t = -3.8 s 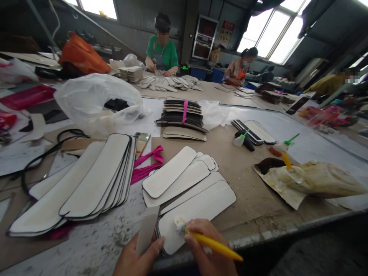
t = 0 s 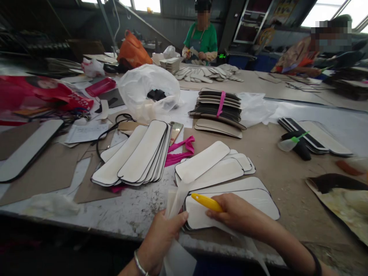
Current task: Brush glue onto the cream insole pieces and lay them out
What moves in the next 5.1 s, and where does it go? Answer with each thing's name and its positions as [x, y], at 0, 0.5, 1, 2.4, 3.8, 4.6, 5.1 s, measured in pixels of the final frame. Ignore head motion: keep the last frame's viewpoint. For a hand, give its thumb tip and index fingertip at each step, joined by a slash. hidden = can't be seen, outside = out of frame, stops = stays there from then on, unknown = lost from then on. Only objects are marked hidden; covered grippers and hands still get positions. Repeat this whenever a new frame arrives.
yellow-handled glue brush: [209, 203] [205, 198] [203, 198] [256, 192] [296, 204] [288, 205] [291, 215]
cream insole piece: [233, 209] [233, 209] [233, 209] [233, 209] [234, 214] [222, 216] [220, 218]
bunch of translucent white strips: [174, 207] [174, 204] [176, 199] [176, 199] [169, 198] [157, 203] [155, 200]
single translucent white strip: [239, 238] [243, 233] [244, 233] [216, 212] [231, 213] [223, 215] [220, 218]
left hand: [192, 212]/[190, 210] [190, 209]/[185, 216] [193, 208]/[190, 208] [186, 209]/[185, 212] [185, 209]/[176, 205] [173, 206]/[172, 214] [167, 202]/[169, 198]
right hand: [208, 213]/[214, 218] [206, 206]/[211, 211] [205, 205]/[209, 209] [259, 200]/[262, 201] [273, 207]/[272, 211] [266, 209]/[267, 213] [265, 215]/[264, 215]

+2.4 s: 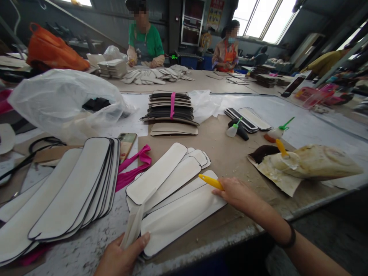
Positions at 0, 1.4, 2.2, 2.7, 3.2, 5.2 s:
yellow-handled glue brush: [213, 182] [237, 185] [229, 190] [233, 198] hidden [341, 163]
cream insole piece: [184, 219] [189, 218] [177, 227] [179, 228] [178, 231] [140, 170]
bunch of translucent white strips: [133, 226] [117, 232] [93, 252] [97, 245] [92, 245] hidden
single translucent white strip: [185, 216] [195, 212] [185, 220] [185, 224] [182, 228] [140, 170]
left hand: [147, 232]/[147, 235] [138, 237]/[130, 236] [115, 247]/[119, 255] [113, 241]/[120, 231] [110, 240]/[119, 231] unknown
right hand: [215, 190]/[219, 189] [222, 195]/[225, 197] [214, 201]/[219, 203] [214, 207]/[218, 204] unknown

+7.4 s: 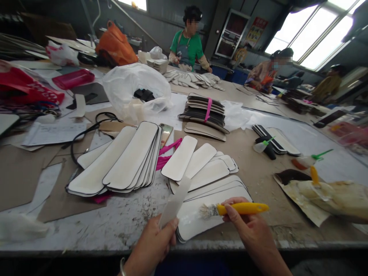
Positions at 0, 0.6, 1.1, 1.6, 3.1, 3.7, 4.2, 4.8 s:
yellow-handled glue brush: [236, 209] [270, 204] [254, 208] [289, 211] [229, 232] [188, 201] [186, 202] [244, 203]
bunch of translucent white strips: [174, 205] [173, 208] [174, 207] [174, 207] [167, 212] [162, 206] [162, 205] [165, 206]
single translucent white strip: hidden hidden hidden hidden [223, 251] [210, 227] [210, 226] [210, 212]
left hand: [180, 216]/[175, 239] [181, 218]/[173, 245] [181, 218]/[174, 245] [181, 217]/[174, 243] [179, 218]/[176, 228] [175, 207]/[174, 213] [175, 207]/[172, 216] [177, 209]/[174, 217]
right hand: [227, 205]/[227, 205] [259, 201]/[257, 199] [242, 206]/[239, 203] [275, 207]/[271, 201] [216, 237]/[211, 246] [187, 209]/[194, 213] [187, 209]/[192, 213] [239, 208]/[240, 214]

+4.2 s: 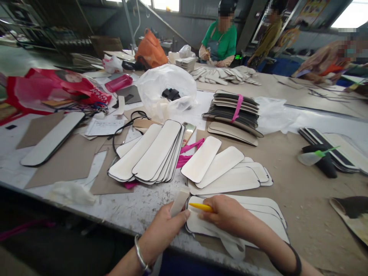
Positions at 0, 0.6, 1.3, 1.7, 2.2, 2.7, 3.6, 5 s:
yellow-handled glue brush: [203, 207] [277, 227] [274, 219] [274, 218] [299, 227] [294, 220] [313, 243] [320, 249]
cream insole piece: [236, 222] [236, 222] [236, 222] [236, 222] [239, 225] [235, 226] [238, 229] [230, 231]
bunch of translucent white strips: [179, 205] [182, 206] [182, 207] [181, 207] [185, 206] [183, 207] [183, 213] [165, 209]
single translucent white strip: [229, 241] [230, 225] [226, 222] [225, 222] [234, 223] [232, 223] [237, 227] [227, 229]
left hand: [192, 210]/[188, 218] [194, 212]/[190, 220] [196, 212]/[189, 217] [196, 212]/[189, 214] [198, 213]/[194, 213] [196, 214]/[192, 214] [192, 215]/[191, 213] [185, 212]/[181, 213]
right hand: [203, 215]/[209, 220] [269, 231]/[270, 238] [271, 222]/[272, 228] [272, 223]/[272, 229] [285, 226]/[296, 237] [278, 222]/[290, 230] [292, 238]/[289, 235] [287, 236]/[286, 246]

